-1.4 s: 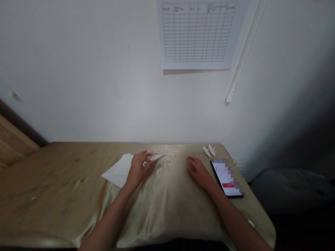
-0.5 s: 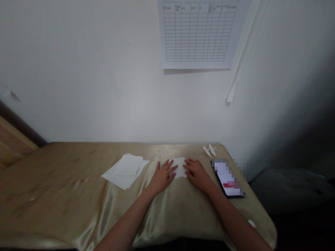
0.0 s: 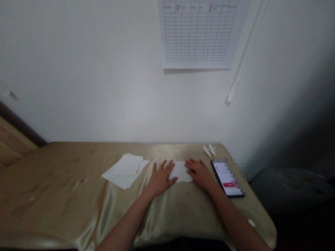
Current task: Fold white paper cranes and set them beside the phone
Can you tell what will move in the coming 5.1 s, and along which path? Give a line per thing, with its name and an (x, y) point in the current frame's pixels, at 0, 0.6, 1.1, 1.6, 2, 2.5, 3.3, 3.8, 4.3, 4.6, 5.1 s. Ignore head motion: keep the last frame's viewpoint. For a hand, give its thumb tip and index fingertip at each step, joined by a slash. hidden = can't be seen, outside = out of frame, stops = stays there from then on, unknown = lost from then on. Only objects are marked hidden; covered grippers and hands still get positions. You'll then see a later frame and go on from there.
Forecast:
left hand: (177, 179)/(176, 164) (175, 188)/(176, 171) (173, 178)/(174, 173) (175, 175)/(174, 169) (173, 171)/(174, 161) (174, 174)/(176, 173) (174, 174)/(176, 171) (173, 173)/(176, 170) (175, 171)/(175, 171) (179, 173)/(175, 170) (178, 174)/(174, 169)
right hand: (189, 171)/(184, 165) (191, 172)/(186, 169) (195, 175)/(187, 173) (190, 169)/(189, 168) (188, 166)/(187, 168) (188, 167)/(188, 168) (188, 168)/(186, 168) (188, 168)/(185, 168) (186, 168)/(185, 167) (184, 170)/(186, 167) (184, 171)/(186, 167)

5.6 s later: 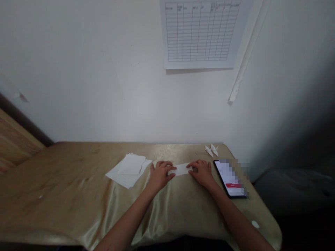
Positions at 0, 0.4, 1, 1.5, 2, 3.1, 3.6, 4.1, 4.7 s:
left hand: (173, 175)/(176, 169) (174, 175)/(176, 169) (181, 174)/(176, 168) (179, 175)/(176, 167) (172, 177)/(176, 167) (179, 175)/(176, 167) (172, 177)/(176, 167) (174, 175)/(175, 166) (174, 175)/(174, 165)
right hand: (191, 171)/(187, 167) (195, 170)/(188, 168) (184, 173)/(189, 167) (188, 173)/(189, 167) (195, 172)/(189, 166) (189, 173)/(190, 165) (195, 171)/(190, 165) stops

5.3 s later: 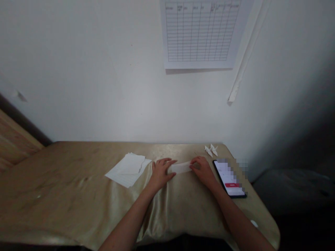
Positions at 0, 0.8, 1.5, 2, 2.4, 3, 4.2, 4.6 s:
left hand: (174, 174)/(176, 161) (175, 172)/(175, 170) (179, 186)/(182, 173) (180, 180)/(179, 173) (177, 174)/(175, 174) (174, 172)/(177, 166) (174, 172)/(177, 170) (176, 171)/(177, 170)
right hand: (192, 166)/(191, 165) (189, 172)/(189, 173) (189, 177)/(185, 171) (187, 183)/(184, 175) (189, 172)/(186, 172) (188, 167)/(185, 164) (186, 171)/(185, 168) (186, 169)/(185, 169)

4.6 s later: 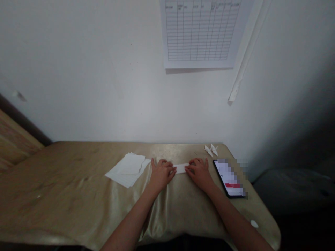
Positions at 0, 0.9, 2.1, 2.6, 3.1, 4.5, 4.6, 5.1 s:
left hand: (176, 171)/(177, 170) (177, 172)/(176, 169) (179, 174)/(175, 168) (178, 173)/(175, 168) (171, 175)/(175, 168) (170, 176)/(175, 169) (170, 176)/(175, 169) (173, 176)/(176, 169)

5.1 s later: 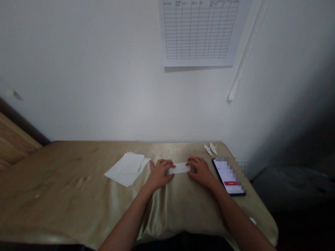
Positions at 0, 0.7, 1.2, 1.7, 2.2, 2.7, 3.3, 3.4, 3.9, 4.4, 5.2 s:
left hand: (173, 175)/(175, 167) (174, 173)/(176, 168) (176, 173)/(177, 170) (178, 177)/(178, 170) (178, 178)/(178, 169) (180, 176)/(178, 170) (179, 177)/(178, 170) (179, 176)/(178, 170) (180, 177)/(181, 171) stops
right hand: (191, 172)/(186, 165) (188, 175)/(184, 166) (187, 173)/(184, 172) (186, 172)/(185, 172) (186, 168)/(186, 169) (186, 167)/(185, 169) (185, 167)/(186, 169) (185, 167)/(186, 169) (186, 167)/(186, 168) (185, 169)/(186, 165) (187, 170)/(186, 165)

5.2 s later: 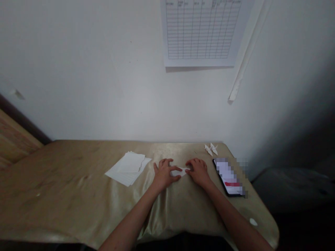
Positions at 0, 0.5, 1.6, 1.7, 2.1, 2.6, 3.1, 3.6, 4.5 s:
right hand: (187, 170)/(186, 165) (193, 167)/(189, 164) (188, 171)/(189, 165) (187, 172)/(188, 165) (184, 176)/(187, 166) (184, 175)/(187, 167) (189, 170)/(187, 166) (192, 167)/(187, 166) (188, 170)/(187, 166)

